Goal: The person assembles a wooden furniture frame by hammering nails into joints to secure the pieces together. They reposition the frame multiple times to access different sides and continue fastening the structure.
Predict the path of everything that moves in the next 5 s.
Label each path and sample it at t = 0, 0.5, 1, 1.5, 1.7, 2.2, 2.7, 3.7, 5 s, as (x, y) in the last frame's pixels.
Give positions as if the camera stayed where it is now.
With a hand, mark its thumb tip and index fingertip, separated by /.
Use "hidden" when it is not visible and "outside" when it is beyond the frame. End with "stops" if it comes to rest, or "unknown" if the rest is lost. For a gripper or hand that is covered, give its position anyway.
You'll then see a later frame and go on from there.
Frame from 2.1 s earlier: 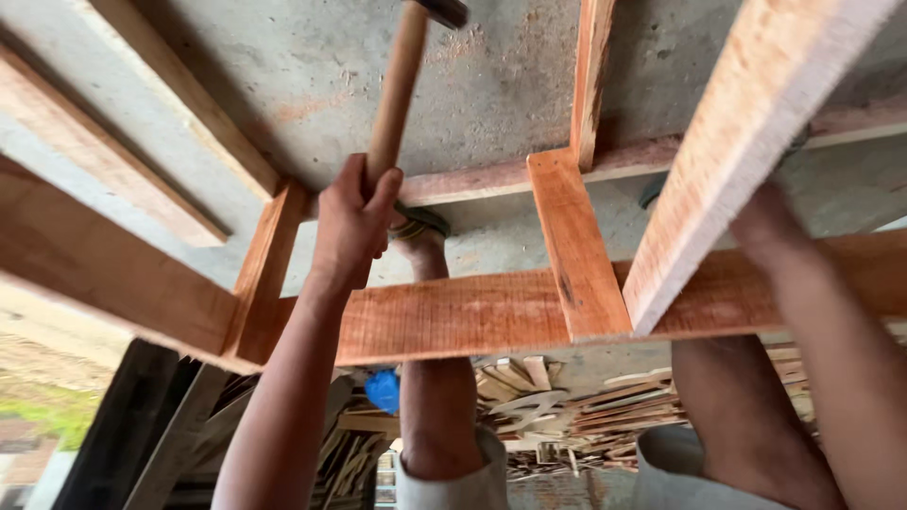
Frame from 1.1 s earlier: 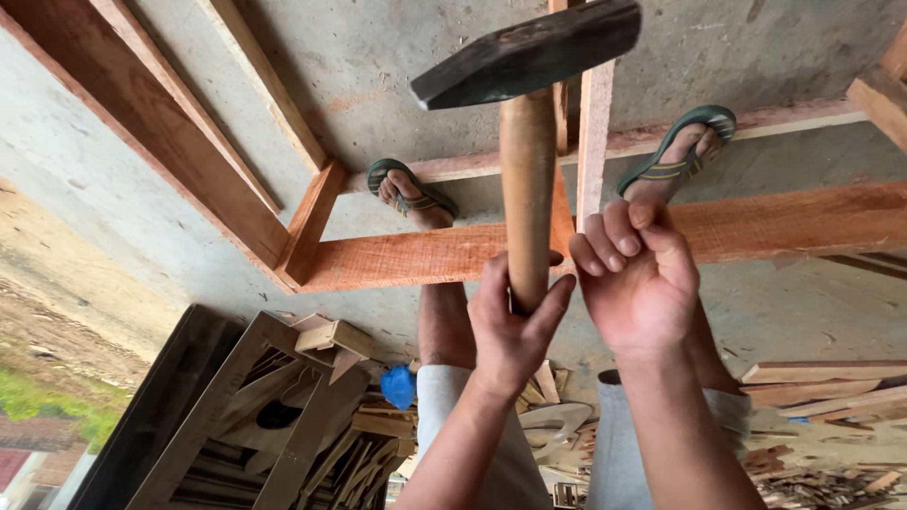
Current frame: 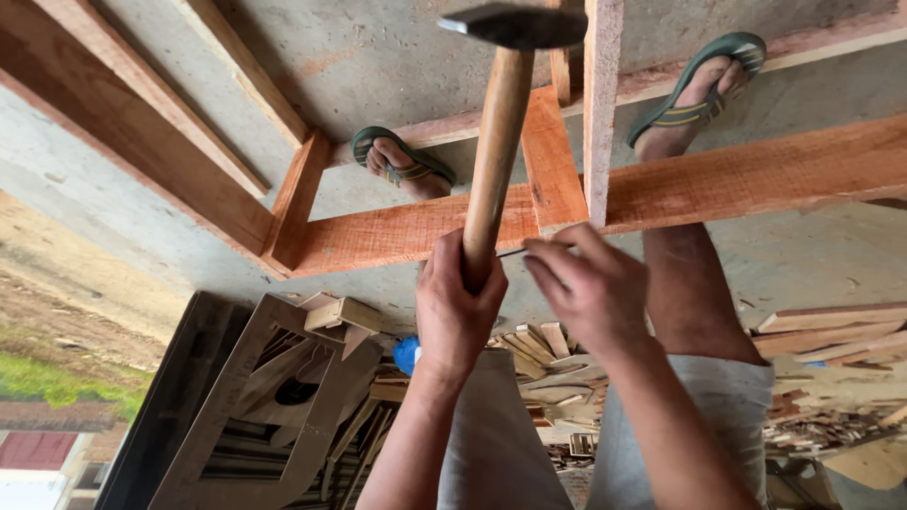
wooden-handled hammer: (497, 142) (496, 126) (373, 116) (400, 124) (437, 147) (491, 212) (477, 201) (489, 228) (477, 215)
small metal nail: (514, 252) (536, 216) (552, 188) (555, 186) (554, 185) (555, 185) (555, 186) hidden hidden
left hand: (496, 260)/(474, 233) (494, 234)/(473, 212) (409, 198)/(389, 187) (404, 214)/(380, 194) (404, 234)/(389, 200) (428, 268)/(426, 217) (427, 261)/(422, 212) (439, 284)/(431, 235) (441, 280)/(429, 238)
right hand: (528, 260)/(532, 245) (525, 222)/(529, 212) (556, 192)/(563, 185) (558, 192)/(566, 184) (558, 191)/(565, 183) (559, 194)/(568, 184) (559, 192)/(566, 183) (577, 222)/(616, 204) (576, 230)/(624, 212)

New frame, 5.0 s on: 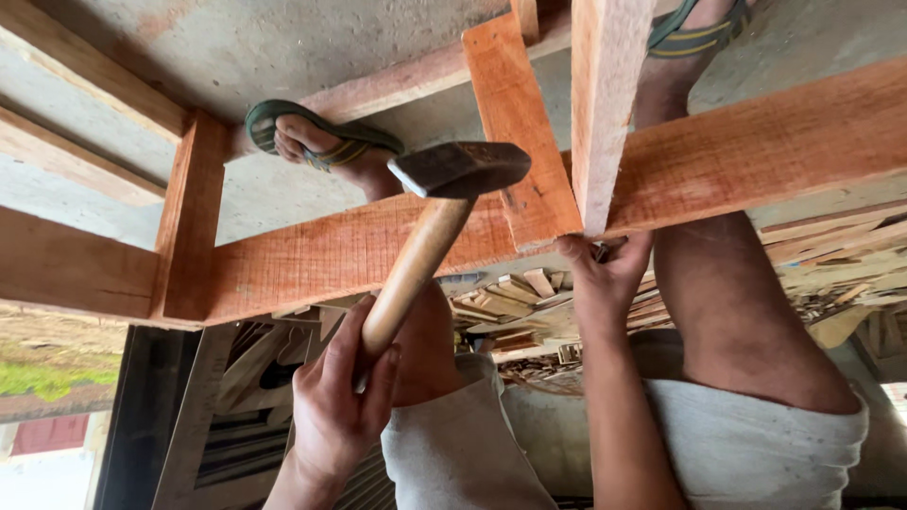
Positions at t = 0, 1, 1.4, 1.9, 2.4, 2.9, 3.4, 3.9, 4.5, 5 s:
wooden-handled hammer: (425, 248) (343, 308) (372, 229) (463, 290) (443, 261) (438, 254) (417, 301) (362, 472) (450, 247) (444, 284)
left hand: (388, 348)/(360, 297) (390, 381)/(347, 336) (376, 359)/(326, 312) (408, 359)/(389, 313) (396, 336)/(376, 289) (396, 327)/(378, 283) (399, 354)/(361, 319) (388, 385)/(382, 365) (411, 341)/(390, 302) (408, 347)/(383, 304)
right hand: (562, 235)/(621, 199) (574, 229)/(605, 209) (577, 231)/(600, 215) (574, 236)/(603, 210) (571, 234)/(603, 206) (568, 241)/(597, 217) (571, 235)/(604, 204) (569, 234)/(598, 214) (571, 246)/(606, 217) (569, 237)/(603, 210)

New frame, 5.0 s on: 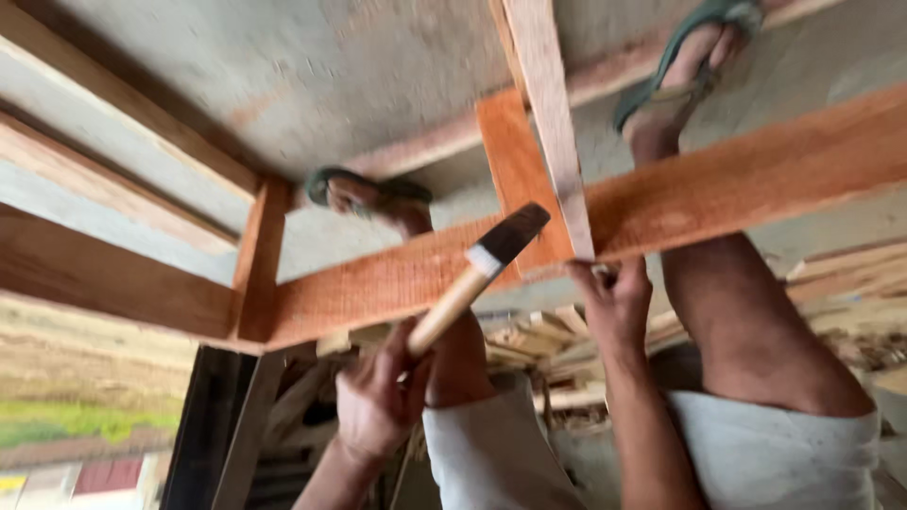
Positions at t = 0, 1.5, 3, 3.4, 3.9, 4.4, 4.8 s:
wooden-handled hammer: (456, 297) (461, 294) (486, 293) (485, 297) (489, 286) (456, 284) (477, 278)
left hand: (425, 350)/(405, 312) (413, 301)/(406, 279) (457, 360)/(437, 334) (455, 361)/(437, 340) (466, 351)/(450, 338) (444, 355)/(432, 335) (457, 345)/(445, 327)

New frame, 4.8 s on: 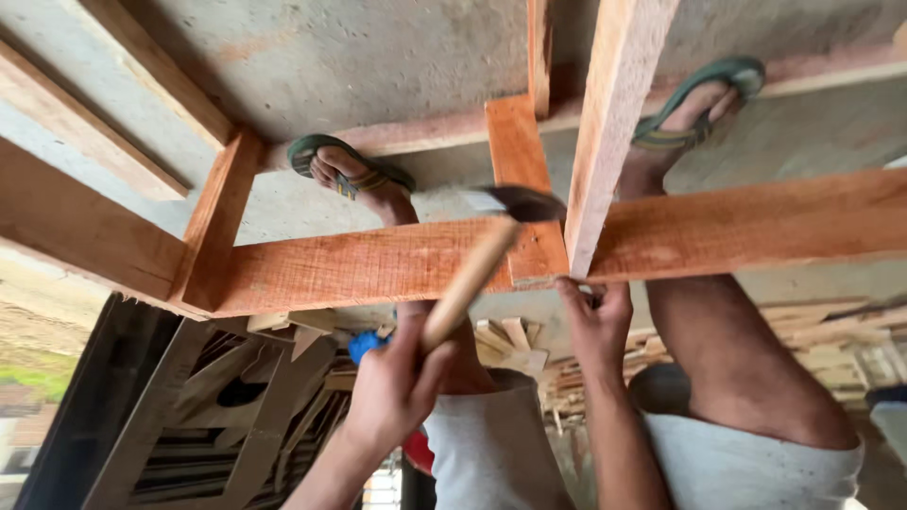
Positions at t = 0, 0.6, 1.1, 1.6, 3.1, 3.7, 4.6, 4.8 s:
wooden-handled hammer: (469, 280) (428, 330) (478, 274) (471, 270) (423, 336) (408, 255) (469, 400) outside
wooden furniture frame: (524, 163) (524, 163) (524, 163) (524, 163) (524, 163) outside (689, 135) (653, 400)
left hand: (439, 346)/(427, 326) (434, 365)/(420, 365) (448, 336)/(426, 325) (440, 323)/(416, 317) (437, 393)/(417, 400) (389, 303)/(403, 269) (457, 434)/(458, 423) outside
right hand: (561, 280)/(583, 262) (560, 298)/(583, 283) (562, 293)/(589, 271) (561, 291)/(586, 275) (587, 318)/(605, 305) (657, 244)/(659, 222) (721, 363)/(726, 356) (743, 487)/(745, 477)

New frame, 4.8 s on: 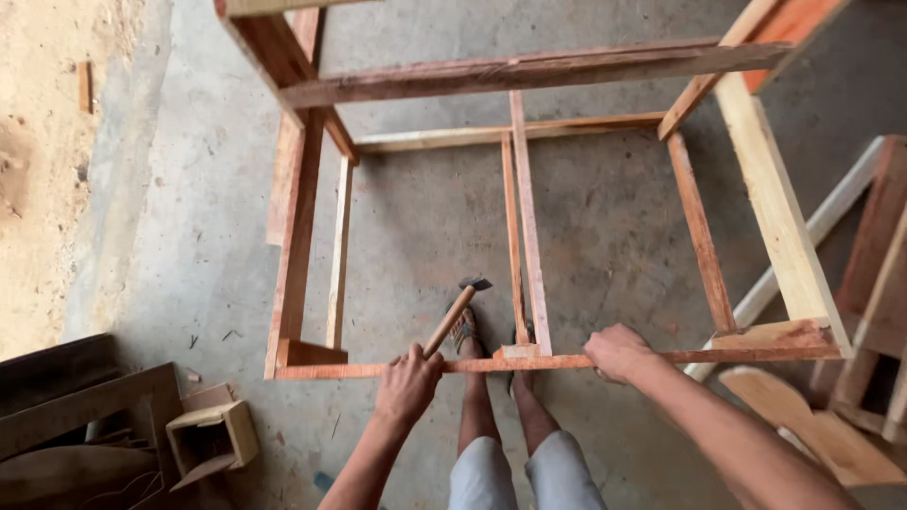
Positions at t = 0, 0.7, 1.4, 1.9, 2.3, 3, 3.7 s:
wooden-handled hammer: (448, 322) (391, 347) (292, 106) (307, 11) (306, 8) (309, 158) (302, 144)
wooden furniture frame: (524, 191) (520, 270) (489, 155) (489, 104) (484, 91) (474, 178) (469, 171)
left hand: (437, 373)/(434, 370) (412, 416)/(406, 403) (333, 168)/(333, 166) (337, 72)/(333, 60) (335, 61)/(332, 51) (341, 199)/(336, 190) (337, 196)/(325, 177)
right hand: (606, 370)/(606, 367) (619, 357)/(639, 362) (567, 123)/(600, 132) (549, 39)/(578, 47) (540, 21)/(581, 28) (543, 114)/(580, 118) (547, 110)/(586, 117)

